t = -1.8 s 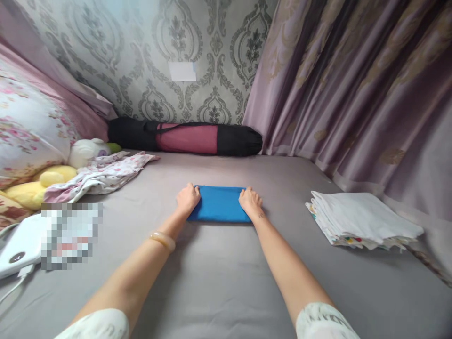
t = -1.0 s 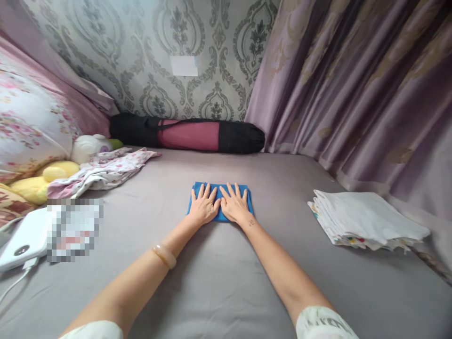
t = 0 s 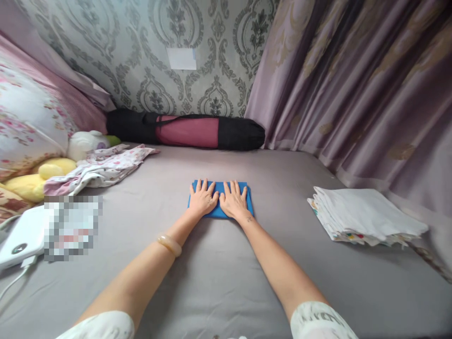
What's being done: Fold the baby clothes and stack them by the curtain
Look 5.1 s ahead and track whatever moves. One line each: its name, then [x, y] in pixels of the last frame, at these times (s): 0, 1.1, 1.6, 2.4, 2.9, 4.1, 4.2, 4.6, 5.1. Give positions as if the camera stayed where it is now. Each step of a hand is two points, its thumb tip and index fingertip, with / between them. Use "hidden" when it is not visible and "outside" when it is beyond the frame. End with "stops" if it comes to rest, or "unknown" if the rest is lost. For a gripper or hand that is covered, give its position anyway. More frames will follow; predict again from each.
left hand: [218, 192]/[214, 182] [208, 192]/[202, 182] [199, 188]/[198, 181] [186, 187]/[189, 180] [187, 186]/[190, 180] [191, 186]/[194, 180] [198, 190]/[200, 181] [206, 197]/[206, 187] [207, 198]/[206, 187]
right hand: [223, 193]/[225, 182] [237, 193]/[242, 185] [219, 192]/[223, 182] [198, 195]/[203, 184] [190, 190]/[194, 179] [198, 191]/[200, 181] [205, 191]/[208, 179] [207, 195]/[209, 184] [231, 193]/[235, 184]

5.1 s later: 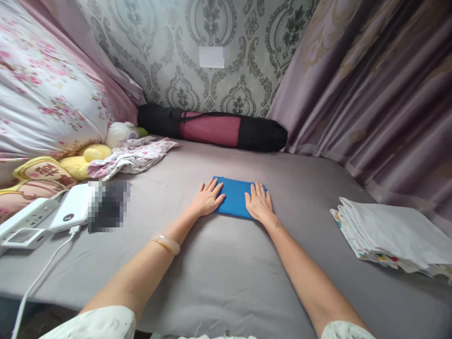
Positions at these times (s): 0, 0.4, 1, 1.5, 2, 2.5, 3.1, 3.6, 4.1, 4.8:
blue folded garment: [237, 198] [239, 198] [238, 199] [237, 199] [241, 189] [240, 186] [236, 192] stops
left hand: [225, 196]/[223, 184] [229, 193]/[225, 183] [225, 181]/[224, 177] [223, 182]/[222, 180] [226, 171]/[225, 168] [213, 187]/[222, 187] [222, 187]/[225, 186] [234, 189]/[233, 179] [237, 186]/[236, 176] [229, 185]/[220, 176]
right hand: [248, 194]/[253, 185] [252, 193]/[257, 184] [259, 185]/[256, 185] [259, 190]/[255, 187] [268, 179]/[264, 174] [270, 197]/[258, 196] [256, 191]/[248, 185] [236, 191]/[235, 180] [241, 187]/[241, 177] [249, 186]/[256, 179]

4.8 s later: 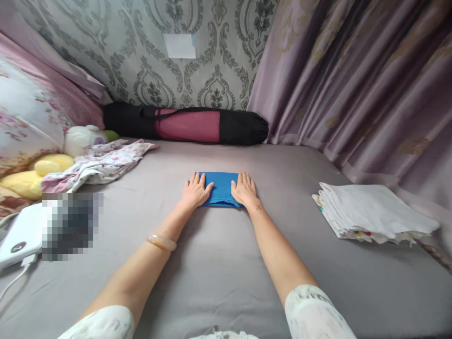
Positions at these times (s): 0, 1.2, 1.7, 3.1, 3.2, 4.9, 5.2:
left hand: [212, 184]/[204, 174] [193, 177]/[195, 172] [184, 176]/[188, 170] [212, 187]/[209, 177] [213, 188]/[209, 178] [205, 180]/[192, 183] [215, 176]/[205, 175]
right hand: [234, 181]/[241, 174] [209, 181]/[213, 172] [200, 180]/[205, 170] [225, 185]/[228, 175] [225, 186]/[228, 176] [244, 186]/[248, 187] [254, 186]/[262, 188]

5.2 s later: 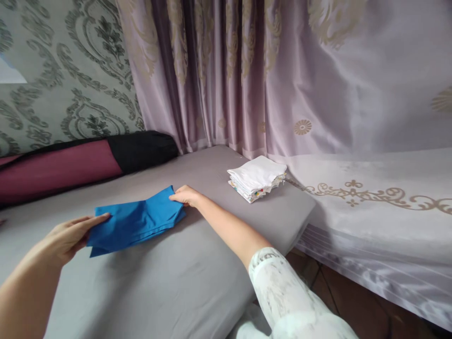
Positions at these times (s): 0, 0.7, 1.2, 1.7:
blue folded garment: [136, 221] [244, 163] [258, 161] [262, 163]
left hand: [116, 214]/[103, 219] [230, 164]/[224, 168] [247, 168]/[243, 172] [250, 169]/[247, 171]
right hand: [172, 200]/[178, 198] [257, 149]/[256, 154] [270, 145]/[269, 150] [272, 150]/[272, 151]

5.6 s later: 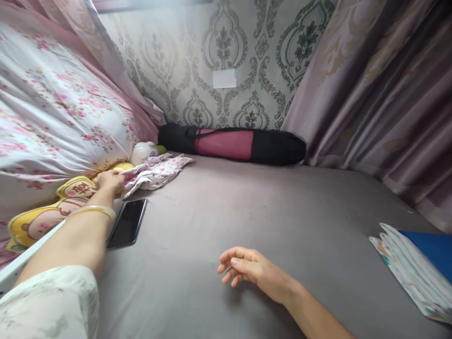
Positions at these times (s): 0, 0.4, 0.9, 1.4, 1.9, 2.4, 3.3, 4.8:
pink and white patterned baby shirt: hidden [168, 152] [253, 182] [280, 205] [290, 224] [293, 232] [295, 220] [307, 226]
right hand: [230, 262]/[222, 266] [235, 256]/[228, 262] [280, 197]/[287, 189] [328, 201]/[317, 193] [329, 215]/[318, 208] [319, 218]/[308, 211] [314, 185]/[314, 195] [345, 201]/[337, 205]

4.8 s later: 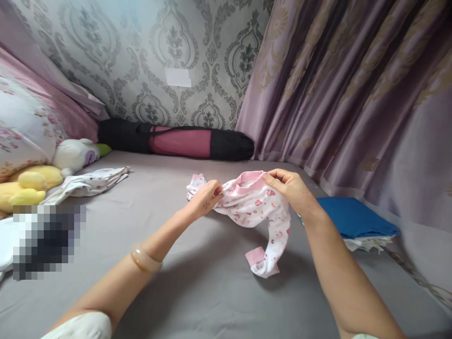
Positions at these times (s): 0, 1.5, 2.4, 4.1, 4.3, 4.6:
pink and white patterned baby shirt: [246, 201] [223, 209] [220, 201] [207, 149] [215, 148] [218, 162]
left hand: [219, 196]/[219, 194] [215, 191]/[213, 191] [183, 178]/[183, 178] [181, 99]/[181, 100] unknown
right hand: [263, 176]/[262, 180] [236, 188]/[235, 189] [248, 180]/[255, 186] [260, 119]/[258, 121] [258, 116]/[257, 121] [256, 122]/[258, 126]

